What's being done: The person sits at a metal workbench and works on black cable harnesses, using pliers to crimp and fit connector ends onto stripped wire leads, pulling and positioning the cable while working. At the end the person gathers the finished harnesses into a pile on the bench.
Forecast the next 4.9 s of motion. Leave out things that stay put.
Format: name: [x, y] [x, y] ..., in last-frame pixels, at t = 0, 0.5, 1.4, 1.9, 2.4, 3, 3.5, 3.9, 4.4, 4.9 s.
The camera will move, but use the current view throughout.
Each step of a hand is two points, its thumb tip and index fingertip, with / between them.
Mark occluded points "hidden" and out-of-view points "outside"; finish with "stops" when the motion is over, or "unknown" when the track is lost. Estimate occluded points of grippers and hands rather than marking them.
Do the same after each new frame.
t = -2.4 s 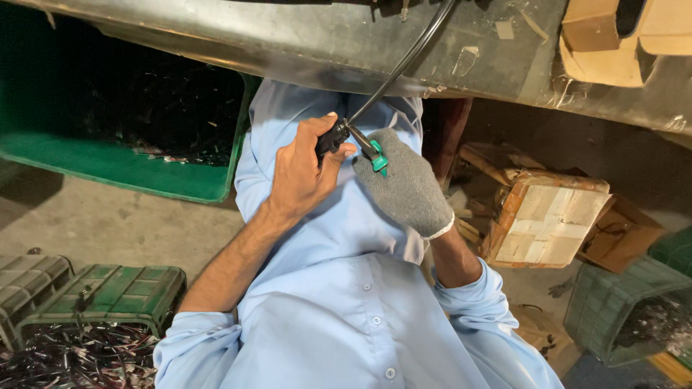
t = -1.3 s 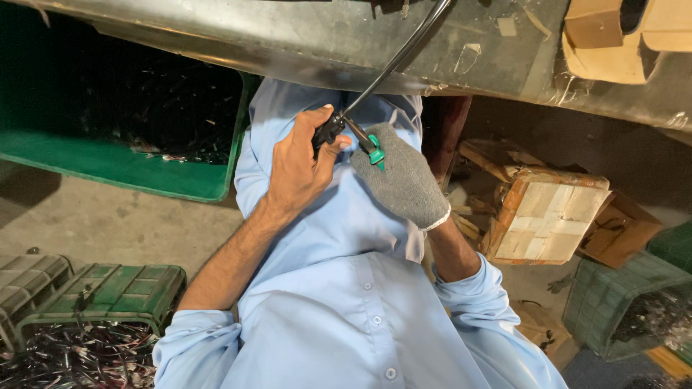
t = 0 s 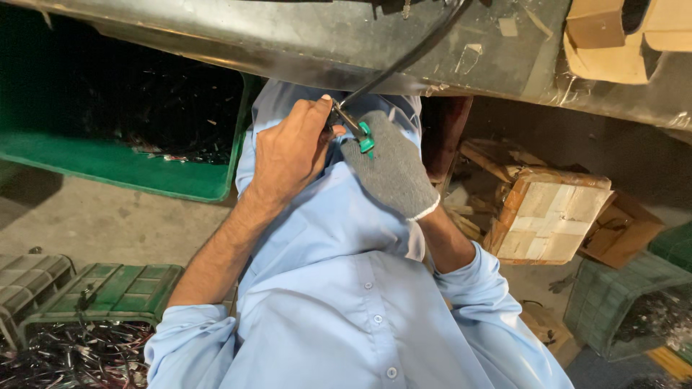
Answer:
green-handled needle-nose pliers: [361, 133] [369, 143] [381, 134] [427, 22] [430, 20] [438, 22] stops
black cable harness with switch: [400, 65] [422, 71] [307, 105] hidden hidden hidden hidden hidden hidden hidden
black cable harness with switch: hidden hidden hidden hidden hidden [491, 42] [463, 89] [364, 100] [366, 129] [411, 85]
left hand: [339, 130]/[327, 97] [342, 150]/[337, 124] [309, 147]/[267, 112] [210, 44]/[164, 15] outside [383, 143]/[382, 60] [363, 148]/[354, 105] [321, 150]/[312, 94] [310, 109]/[283, 98] [355, 167]/[346, 108]
right hand: [347, 147]/[363, 132] [352, 148]/[358, 134] [367, 146]/[372, 113] [396, 41]/outside [398, 35]/outside [474, 66]/[430, 73] [489, 91]/[433, 127] [399, 131]/[387, 119] [373, 146]/[372, 115] [382, 112]/[372, 111]

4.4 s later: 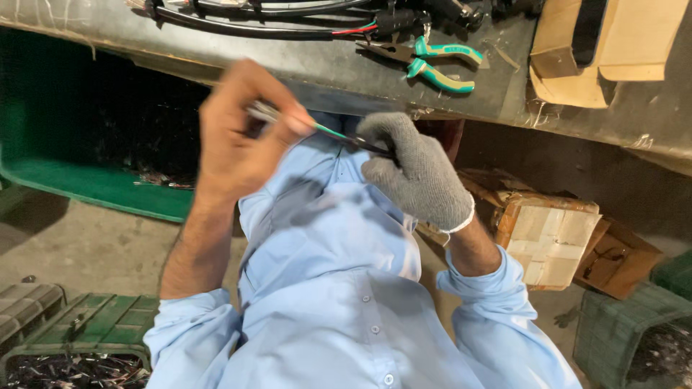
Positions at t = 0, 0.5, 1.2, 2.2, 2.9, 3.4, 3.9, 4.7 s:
green-handled needle-nose pliers: [421, 59] [421, 59] [421, 59] [421, 59] [365, 163] [370, 160] [365, 169] [361, 167]
black cable harness with switch: [362, 144] [401, 111] [434, 123] [416, 100] [405, 109] [413, 110] [390, 99] [388, 100]
left hand: [315, 124]/[292, 116] [353, 181]/[345, 127] [350, 167]/[356, 148] [354, 159]/[355, 140] [350, 174]/[335, 142] [347, 174]/[337, 153] [344, 165]/[324, 137] [344, 161]/[328, 129]
right hand: [369, 161]/[367, 134] [377, 133]/[367, 133] [354, 172]/[362, 152] [376, 153]/[371, 136] [352, 171]/[350, 152] [364, 163]/[366, 147] [353, 181]/[363, 166] [347, 179]/[361, 169]

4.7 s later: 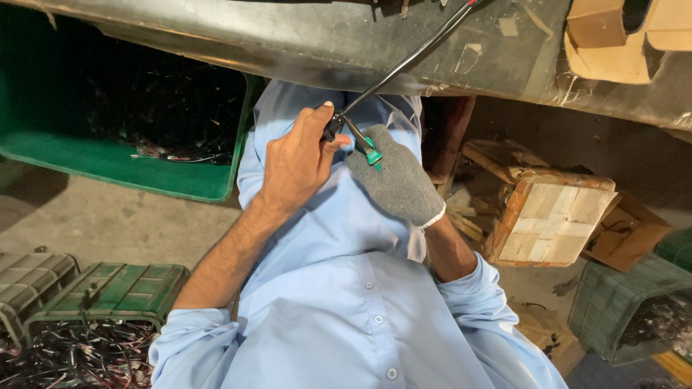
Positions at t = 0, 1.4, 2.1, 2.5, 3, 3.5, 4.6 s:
green-handled needle-nose pliers: [365, 146] [369, 136] [379, 135] [378, 140] [414, 29] [425, 24] [425, 24]
black cable harness with switch: [397, 69] [414, 77] [425, 74] [330, 93] hidden hidden hidden
black cable harness with switch: hidden hidden hidden hidden hidden outside [356, 142]
left hand: [346, 139]/[329, 103] [349, 144]/[331, 109] [358, 145]/[341, 113] [310, 131]/[279, 103] [260, 60]/[241, 44] outside [328, 125]/[291, 111]
right hand: [350, 159]/[365, 147] [353, 147]/[362, 125] [361, 143]/[367, 118] [360, 152]/[373, 124] [386, 58]/outside [453, 34]/outside [365, 158]/[356, 125]

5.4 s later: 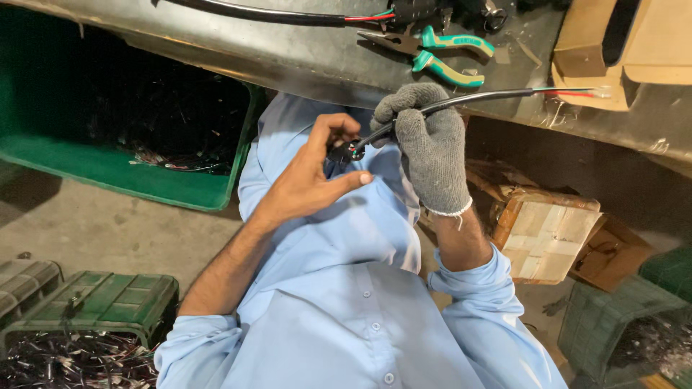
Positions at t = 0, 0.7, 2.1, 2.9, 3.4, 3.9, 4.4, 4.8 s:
green-handled needle-nose pliers: [426, 50] [426, 50] [426, 50] [390, 149] [369, 148] [383, 145] [371, 154] [368, 151]
black cable harness with switch: [449, 104] [456, 182] [457, 147] [424, 98] [433, 115] [433, 98] [415, 79] [419, 90]
left hand: [362, 170]/[355, 133] [354, 150]/[347, 124] [365, 164]/[373, 144] [362, 164]/[347, 134] [356, 170]/[344, 139] [355, 166]/[342, 138] [352, 152]/[336, 120] [347, 140]/[337, 114]
right hand: [401, 113]/[398, 103] [389, 167]/[392, 154] [366, 162]/[385, 144] [377, 156]/[379, 150] [355, 158]/[360, 132] [368, 152]/[370, 131] [359, 169]/[368, 148] [355, 164]/[368, 143]

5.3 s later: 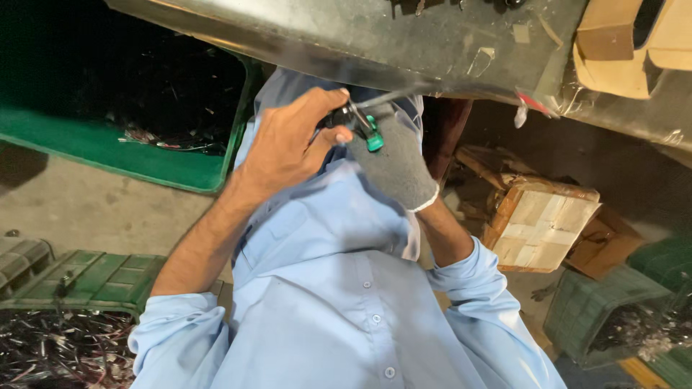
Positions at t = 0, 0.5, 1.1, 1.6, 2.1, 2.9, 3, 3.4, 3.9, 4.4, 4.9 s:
green-handled needle-nose pliers: [369, 131] [379, 132] [375, 126] [362, 124] [432, 45] [445, 41] stops
black cable harness with switch: [427, 89] [434, 72] [427, 63] [422, 47] hidden hidden hidden hidden hidden hidden hidden
black cable harness with switch: hidden hidden hidden outside outside [366, 116] [352, 103] [368, 134] [403, 93] [486, 120] [488, 118]
left hand: [349, 131]/[339, 101] [354, 132]/[342, 96] [355, 123]/[339, 83] [323, 116]/[301, 93] [241, 75]/[233, 60] [342, 142]/[336, 106] [322, 123]/[300, 81] [303, 111]/[272, 104] [274, 125]/[282, 69] [347, 139]/[346, 108] [335, 122]/[347, 119]
right hand: [353, 142]/[358, 119] [360, 143]/[371, 122] [355, 141]/[360, 121] [346, 138]/[359, 112] [395, 66]/[443, 14] [403, 126]/[403, 106] [408, 128]/[407, 108] [371, 168]/[374, 128] [379, 131]/[367, 123] [385, 124]/[376, 112] [374, 137]/[375, 120]

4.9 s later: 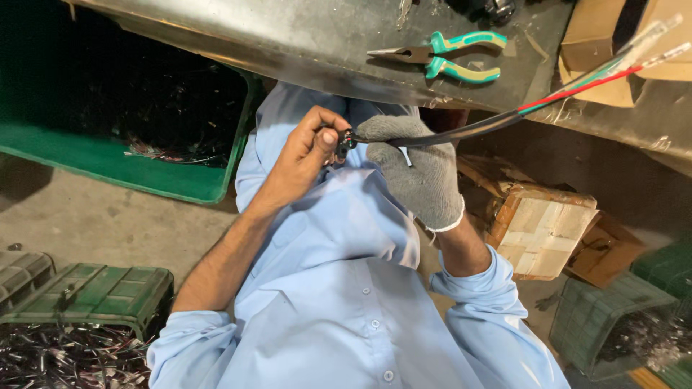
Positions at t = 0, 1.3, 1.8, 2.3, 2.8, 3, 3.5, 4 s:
green-handled needle-nose pliers: [438, 56] [438, 56] [438, 56] [386, 141] [363, 140] [363, 142] [359, 153] [357, 151]
black cable harness with switch: [481, 128] [427, 90] [431, 73] [402, 67] [409, 81] [411, 80] [387, 73] [388, 74]
left hand: [335, 134]/[346, 130] [364, 156]/[365, 136] [357, 140]/[346, 102] [346, 147]/[330, 111] [339, 155]/[332, 135] [337, 150]/[335, 136] [340, 147]/[318, 117] [340, 146]/[318, 115]
right hand: [372, 148]/[373, 131] [368, 147]/[378, 136] [371, 140]/[376, 120] [365, 142]/[374, 130] [356, 147]/[353, 130] [353, 145]/[352, 129] [346, 165]/[358, 145] [341, 164]/[355, 147]

